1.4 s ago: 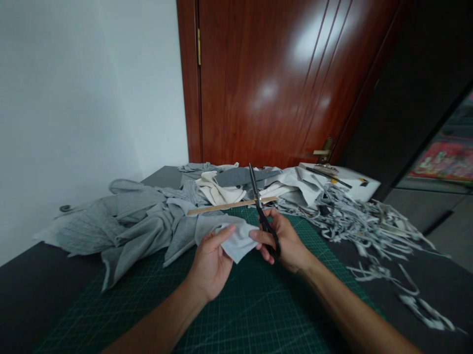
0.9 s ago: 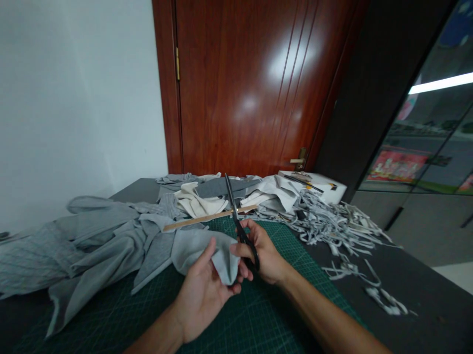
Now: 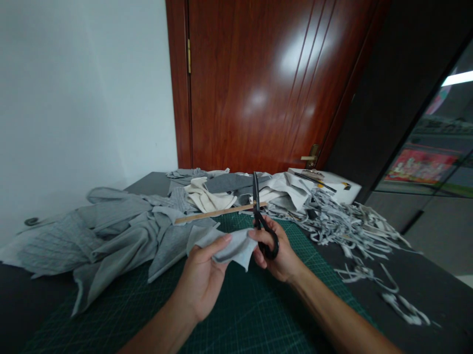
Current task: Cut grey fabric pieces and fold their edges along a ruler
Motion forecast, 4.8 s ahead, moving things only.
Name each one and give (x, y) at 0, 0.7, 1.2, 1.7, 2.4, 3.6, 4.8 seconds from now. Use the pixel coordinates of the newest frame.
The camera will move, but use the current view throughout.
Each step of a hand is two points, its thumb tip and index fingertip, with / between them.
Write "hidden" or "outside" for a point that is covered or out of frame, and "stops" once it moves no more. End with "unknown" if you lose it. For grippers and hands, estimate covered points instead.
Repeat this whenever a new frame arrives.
black tailor scissors: (259, 218) (243, 228) (227, 247) (220, 251) (233, 241) (238, 238) (239, 237)
light grey fabric piece: (224, 245) (191, 210) (186, 173) (185, 171) (203, 181) stops
left hand: (235, 236)/(233, 232) (209, 212)/(200, 188) (204, 178)/(189, 151) (202, 181)/(189, 155) (218, 192)/(211, 162) (220, 195)/(213, 164) (218, 195)/(211, 167)
right hand: (249, 229)/(257, 226) (238, 236)/(237, 236) (211, 271)/(217, 260) (218, 298)/(208, 266) (227, 274)/(225, 252) (228, 261)/(230, 248) (227, 260)/(232, 251)

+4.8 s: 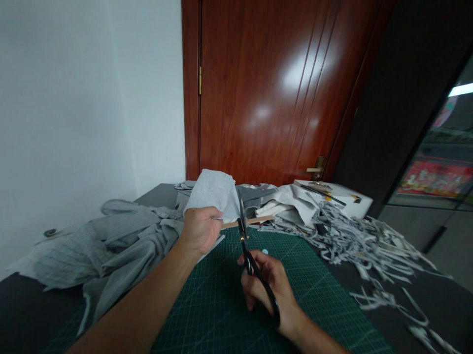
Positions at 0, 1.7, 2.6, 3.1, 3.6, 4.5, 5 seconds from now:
left hand: (226, 210)/(219, 182) (233, 204)/(220, 179) (235, 208)/(228, 181) stops
right hand: (235, 279)/(240, 268) (234, 278)/(240, 269) (235, 279)/(240, 268) (238, 274)/(241, 267) (238, 271)/(241, 268) stops

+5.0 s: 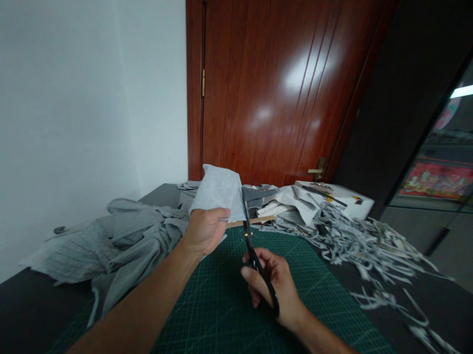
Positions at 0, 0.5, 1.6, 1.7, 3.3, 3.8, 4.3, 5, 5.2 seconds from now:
black tailor scissors: (251, 250) (252, 249) (237, 265) (235, 267) (230, 273) (230, 276) (234, 270) stops
light grey fabric piece: (218, 193) (221, 196) (202, 218) (200, 221) hidden (191, 220) (200, 225) stops
left hand: (238, 208)/(229, 181) (242, 212)/(231, 181) (212, 201)/(209, 198) (208, 204)/(205, 201) unknown
right hand: (240, 266)/(244, 266) (239, 266)/(244, 265) (223, 293)/(230, 288) (222, 295)/(228, 290) (215, 312)/(223, 299) (219, 316)/(224, 299) (232, 306)/(226, 294) stops

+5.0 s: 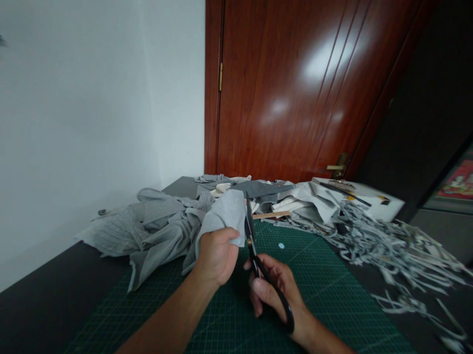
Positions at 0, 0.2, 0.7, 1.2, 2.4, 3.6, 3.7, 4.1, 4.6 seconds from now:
light grey fabric piece: (222, 215) (222, 215) (219, 216) (218, 214) (220, 214) (219, 214) (219, 214) (217, 216) (212, 216)
left hand: (243, 230)/(236, 198) (242, 229)/(234, 202) (241, 208)/(233, 204) (239, 210)/(228, 205) (245, 213)/(235, 210) (243, 214)/(233, 211) (243, 214)/(233, 211) (242, 214)/(233, 213) (234, 206)/(228, 202)
right hand: (254, 283)/(247, 274) (253, 284)/(247, 275) (251, 288)/(246, 276) (250, 292)/(246, 277) (250, 288)/(248, 275) (245, 282)/(247, 276) (245, 281)/(248, 276) (245, 279)/(248, 276) (242, 288)/(246, 278)

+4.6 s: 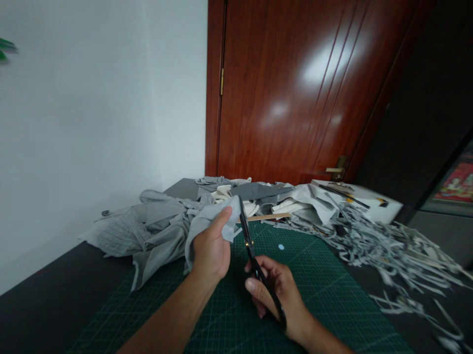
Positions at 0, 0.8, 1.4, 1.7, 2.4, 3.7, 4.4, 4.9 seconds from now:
left hand: (235, 206)/(229, 203) (233, 212)/(220, 198) (231, 214)/(222, 196) (228, 206)/(224, 198) (226, 209)/(223, 196) (237, 213)/(231, 209) (235, 216)/(225, 199) (236, 216)/(227, 199)
right hand: (242, 285)/(247, 277) (244, 290)/(245, 280) (246, 291)/(245, 280) (244, 298)/(243, 283) (245, 299)/(242, 285) (252, 287)/(244, 279) (250, 290)/(242, 281) (250, 291)/(243, 282)

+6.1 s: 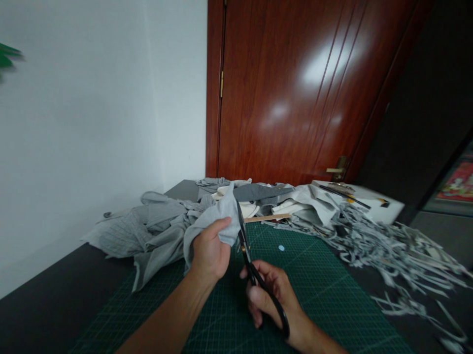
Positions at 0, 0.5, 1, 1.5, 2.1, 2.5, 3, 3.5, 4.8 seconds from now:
left hand: (236, 218)/(223, 199) (236, 220)/(224, 201) (234, 217)/(223, 199) (235, 216)/(224, 199) (236, 216)/(223, 196) (235, 220)/(225, 196) (237, 223)/(227, 199) (240, 227)/(231, 206) (239, 228)/(232, 213)
right hand: (249, 293)/(242, 283) (247, 291)/(243, 284) (243, 288)/(243, 285) (243, 286)/(243, 284) (243, 286)/(243, 282) (241, 288)/(243, 283) (246, 295)/(244, 283) (249, 287)/(244, 280) (245, 280)/(243, 281)

